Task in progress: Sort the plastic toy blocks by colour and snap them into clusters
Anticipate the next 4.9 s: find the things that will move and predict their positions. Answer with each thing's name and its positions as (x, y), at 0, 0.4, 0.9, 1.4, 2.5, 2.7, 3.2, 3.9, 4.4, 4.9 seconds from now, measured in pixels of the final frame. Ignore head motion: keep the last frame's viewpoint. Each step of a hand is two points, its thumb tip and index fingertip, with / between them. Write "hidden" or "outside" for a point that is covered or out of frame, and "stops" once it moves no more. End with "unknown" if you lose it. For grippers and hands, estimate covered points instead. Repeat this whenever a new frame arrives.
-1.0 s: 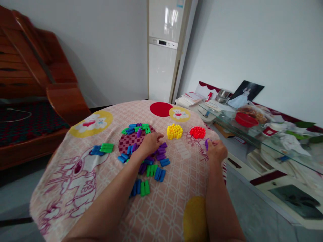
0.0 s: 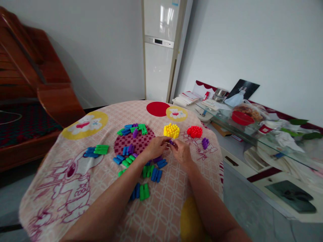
purple toy block: (171, 143) (200, 139) (203, 139) hidden hidden hidden hidden hidden hidden hidden
purple toy block: (159, 152) (159, 152) (159, 152) (158, 152) (197, 141) (202, 142) (200, 144) hidden hidden hidden
purple toy block: (135, 134) (135, 134) (135, 134) (135, 134) (135, 134) (135, 134) (135, 134) (135, 133) (149, 140) (167, 145)
left hand: (166, 145)/(174, 141) (165, 142)/(169, 139) (162, 142)/(166, 140) (154, 151)/(159, 147) (159, 140)/(160, 139) (156, 139)/(158, 138) (132, 134)/(135, 132) (136, 136)/(138, 132) (151, 144)/(146, 147) (162, 147)/(164, 146)
right hand: (171, 144)/(170, 144) (201, 139)/(201, 138) (202, 140)/(204, 140) (186, 140)/(186, 141) (200, 140)/(198, 139) (205, 142)/(204, 142) (202, 139)/(201, 142) (175, 145)/(175, 148) (175, 145)/(174, 148) (171, 145)/(170, 146)

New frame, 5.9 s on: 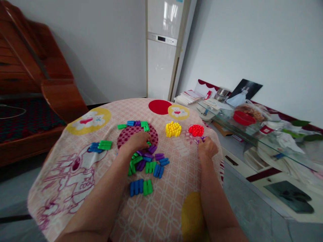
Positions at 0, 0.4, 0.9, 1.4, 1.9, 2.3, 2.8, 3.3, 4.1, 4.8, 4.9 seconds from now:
green toy block: (149, 143) (158, 142) (178, 139) (211, 145) (209, 147) (209, 146) (210, 146) (205, 142) (198, 137) (183, 138) (183, 138)
purple toy block: hidden hidden hidden hidden (153, 149) (154, 149) (155, 149) (158, 138) (154, 130) (191, 139) (202, 141)
left hand: (146, 146)/(149, 144) (156, 144)/(158, 142) (166, 140)/(167, 138) (163, 140)/(165, 138) (152, 136)/(154, 135) (156, 151)/(160, 148) (157, 146)/(159, 145) (158, 135)/(159, 133) (154, 127)/(154, 125) (167, 137)/(169, 135) (165, 135)/(166, 134)
right hand: (202, 139)/(203, 140) (171, 142)/(169, 146) (182, 139)/(181, 139) (215, 143)/(216, 144) (214, 140)/(213, 144) (195, 136)/(195, 143) (173, 144)/(177, 151) (208, 137)/(207, 137) (204, 136)/(202, 139) (193, 136)/(192, 135) (207, 136)/(207, 135)

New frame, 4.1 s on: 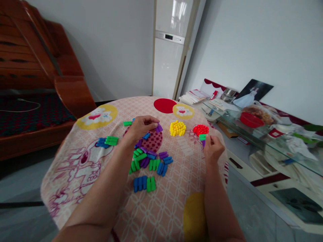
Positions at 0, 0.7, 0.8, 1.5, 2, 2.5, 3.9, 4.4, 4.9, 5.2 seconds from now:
green toy block: (202, 137) (187, 137) stops
purple toy block: (159, 128) (195, 138) (207, 141) (214, 144) hidden hidden hidden hidden hidden hidden
purple toy block: (138, 141) (138, 141) (138, 141) (138, 141) (138, 141) (173, 143) (212, 139) hidden hidden hidden
purple toy block: (143, 121) (143, 121) (143, 121) (143, 121) (143, 121) (143, 121) (146, 122) (146, 125) (184, 156) (207, 147)
left hand: (159, 125)/(159, 123) (171, 136)/(173, 134) (169, 134)/(170, 132) (144, 126)/(146, 125) (138, 142)/(141, 140) (171, 142)/(174, 138) (145, 125)/(148, 120) (145, 128)/(145, 125) (183, 159)/(187, 151) (168, 148)/(171, 142)
right hand: (209, 136)/(207, 139) (198, 136)/(197, 135) (212, 136)/(212, 136) (219, 141)/(218, 142) (192, 138)/(191, 140) (176, 143)/(174, 139) (202, 139)/(202, 139) (195, 139)/(194, 140) (184, 152)/(182, 154) (208, 147)/(205, 145)

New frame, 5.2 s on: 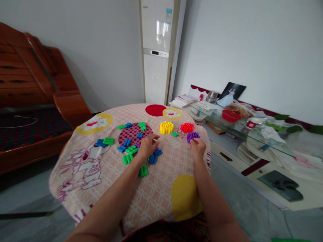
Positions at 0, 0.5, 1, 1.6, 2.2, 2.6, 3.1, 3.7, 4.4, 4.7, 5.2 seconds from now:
purple toy block: (154, 149) (154, 149) (155, 148) (179, 142) (196, 141) (196, 142) hidden hidden hidden hidden hidden
purple toy block: hidden hidden hidden hidden hidden (139, 146) (150, 146) (164, 148) (201, 139) (202, 140) (199, 142)
left hand: (158, 142)/(160, 138) (151, 141)/(155, 138) (156, 148)/(158, 146) (163, 147)/(167, 143) (159, 146)/(163, 143) (159, 145)/(162, 142) (143, 142)/(142, 141) (162, 147)/(167, 140) (164, 148)/(168, 143) stops
right hand: (192, 140)/(191, 139) (192, 140)/(191, 139) (181, 143)/(180, 146) (182, 143)/(180, 141) (197, 142)/(197, 140) (198, 143)/(198, 139) (199, 143)/(199, 139) (171, 148)/(171, 145) (201, 140)/(201, 141) (201, 142)/(201, 142) (200, 143)/(197, 143)

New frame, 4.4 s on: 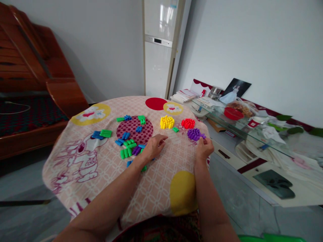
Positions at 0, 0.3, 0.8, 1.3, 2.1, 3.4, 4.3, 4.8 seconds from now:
purple toy block: hidden hidden hidden (148, 146) (151, 146) (192, 137) hidden hidden
purple toy block: (137, 151) (137, 151) (137, 151) hidden hidden hidden (139, 142) (165, 143)
left hand: (164, 143)/(168, 139) (163, 143)/(168, 139) (163, 143)/(168, 139) (149, 140)/(153, 138) (150, 147)/(153, 147) (157, 139)/(160, 136) (135, 144)/(141, 143) (166, 144)/(166, 142)
right hand: (202, 138)/(202, 138) (202, 139)/(201, 139) (200, 140)/(198, 140) (200, 140)/(199, 136) (179, 142)/(175, 141) (193, 139)/(193, 138) (190, 139)/(189, 138) (167, 148)/(166, 146)

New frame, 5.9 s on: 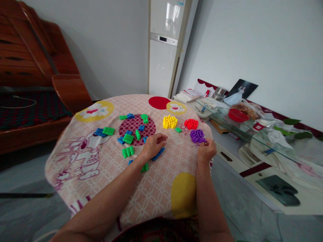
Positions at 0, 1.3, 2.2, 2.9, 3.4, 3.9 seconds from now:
green toy block: (178, 130) (167, 135) (163, 137) (163, 137) (164, 137) hidden
green toy block: (108, 131) (108, 131) (108, 131) (111, 132) (132, 129) (155, 132)
green toy block: (145, 118) (145, 118) (150, 120) (145, 136) (145, 136) hidden
left hand: (165, 143)/(167, 139) (161, 140)/(164, 138) (150, 124)/(149, 118) (112, 130)/(111, 126) (136, 131)/(137, 132) (157, 136)/(157, 130)
right hand: (204, 143)/(204, 140) (169, 133)/(167, 131) (166, 135)/(164, 133) (165, 137)/(163, 135) (165, 137)/(163, 135) (164, 134)/(162, 134)

